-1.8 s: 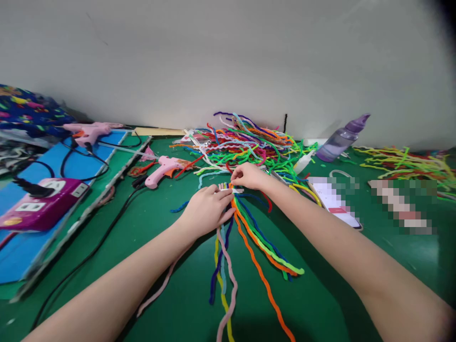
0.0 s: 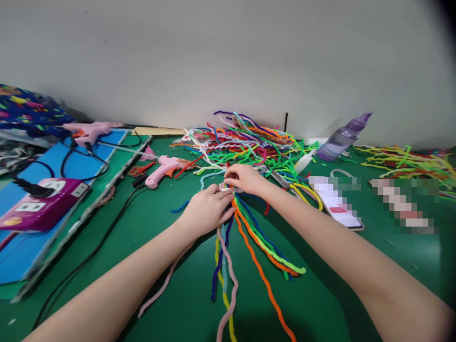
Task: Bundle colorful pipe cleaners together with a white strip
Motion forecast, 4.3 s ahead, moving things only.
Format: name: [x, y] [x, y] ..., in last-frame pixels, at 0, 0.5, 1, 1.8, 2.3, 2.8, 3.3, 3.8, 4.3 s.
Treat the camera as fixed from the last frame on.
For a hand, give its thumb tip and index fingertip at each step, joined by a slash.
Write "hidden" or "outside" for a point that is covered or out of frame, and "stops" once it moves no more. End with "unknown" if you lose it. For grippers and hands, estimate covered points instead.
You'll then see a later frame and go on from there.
left hand: [235, 208]/[236, 197] [234, 207]/[236, 197] [228, 196]/[225, 197] [220, 196]/[223, 193] [223, 195]/[221, 197] [221, 194]/[222, 196] [221, 194]/[221, 196] [215, 193]/[222, 194] [216, 191]/[222, 194]
right hand: [226, 180]/[228, 182] [232, 173]/[226, 171] [242, 195]/[230, 191] [244, 197]/[238, 194] [242, 192]/[240, 194] [242, 193]/[241, 196] [241, 192]/[237, 193] [243, 193]/[241, 193] [246, 193]/[241, 194]

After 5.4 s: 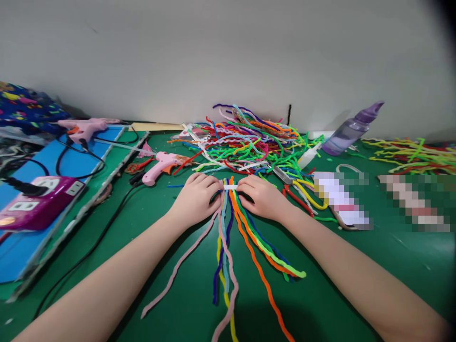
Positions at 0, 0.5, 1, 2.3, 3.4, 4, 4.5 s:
right hand: [242, 197]/[235, 193] [241, 195]/[236, 193] [242, 199]/[232, 197] [236, 207]/[230, 202] [242, 194]/[237, 195] [240, 197]/[236, 194] [240, 203]/[236, 194]

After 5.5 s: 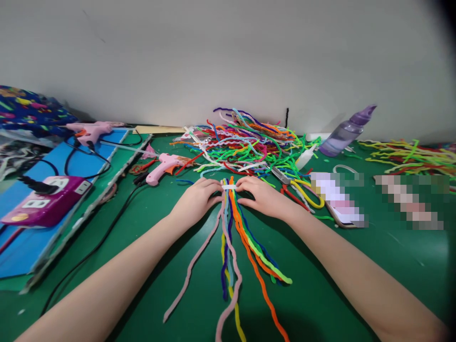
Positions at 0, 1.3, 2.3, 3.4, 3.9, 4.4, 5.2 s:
light blue pipe cleaner: hidden hidden hidden [232, 120] [210, 188] [225, 179] [214, 166]
left hand: [224, 199]/[225, 193] [226, 197]/[225, 194] [225, 196]/[225, 194] [216, 183]/[216, 190] [210, 188]/[223, 177] [196, 169]/[210, 173] [219, 192]/[226, 175]
right hand: [239, 201]/[235, 193] [236, 197]/[233, 192] [245, 181]/[239, 175] [249, 124]/[245, 125] [242, 187]/[230, 179] [253, 182]/[250, 180] unknown

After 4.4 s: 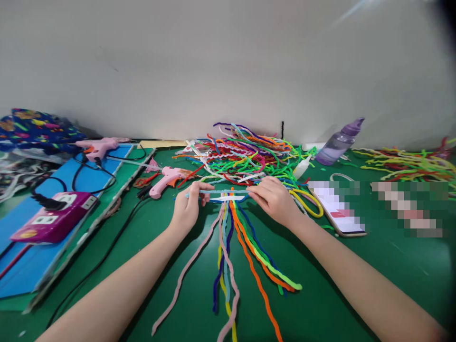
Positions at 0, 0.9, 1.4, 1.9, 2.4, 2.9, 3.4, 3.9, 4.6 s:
light blue pipe cleaner: [225, 192] [215, 180] [215, 180] hidden hidden hidden hidden hidden hidden
hot pink pipe cleaner: hidden hidden [236, 115] [230, 181] [224, 197] [223, 205] [226, 202] [225, 197] [225, 190]
left hand: [198, 183]/[211, 186] [220, 204]/[226, 188] [222, 206]/[229, 193] [220, 200]/[225, 192] [217, 193]/[223, 182] [218, 196]/[218, 195] [212, 189]/[210, 190] [205, 183]/[202, 187] [196, 179]/[193, 180]

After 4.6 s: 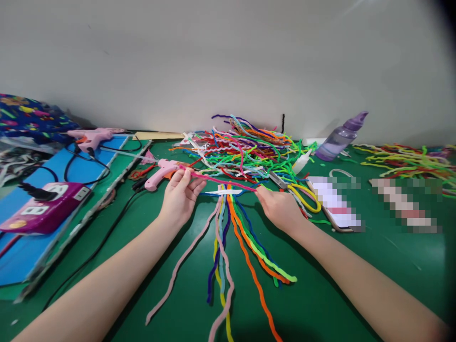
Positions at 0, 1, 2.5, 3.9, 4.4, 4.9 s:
hot pink pipe cleaner: [222, 182] [219, 193] [233, 198] [249, 201] [252, 201] [246, 201]
left hand: [192, 171]/[189, 172] [188, 170]/[187, 172] [203, 184]/[213, 191] [230, 200]/[229, 204] stops
right hand: [259, 194]/[262, 199] [253, 211]/[250, 211] [260, 195]/[250, 188] [252, 229]/[238, 225] unknown

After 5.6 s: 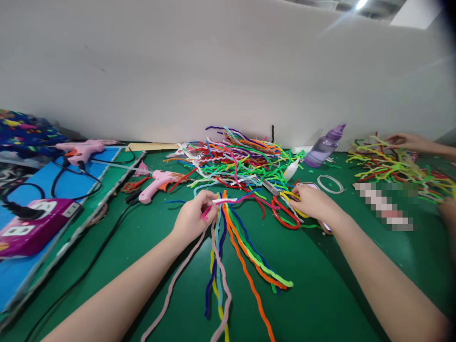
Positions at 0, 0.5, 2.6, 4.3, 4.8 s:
hot pink pipe cleaner: [235, 202] [235, 204] [199, 169] [211, 173] [209, 172]
yellow-handled scissors: [286, 197] [285, 197] [295, 134] hidden hidden
red-handled scissors: [282, 210] [282, 210] [283, 154] [270, 191] [269, 192]
left hand: [215, 208]/[216, 204] [215, 207]/[220, 206] [186, 186]/[191, 179] [195, 188]/[199, 180] [193, 188]/[196, 179]
right hand: [290, 200]/[295, 199] [288, 202]/[299, 206] [277, 146]/[292, 134] [254, 178]/[258, 184] [257, 183]/[263, 189]

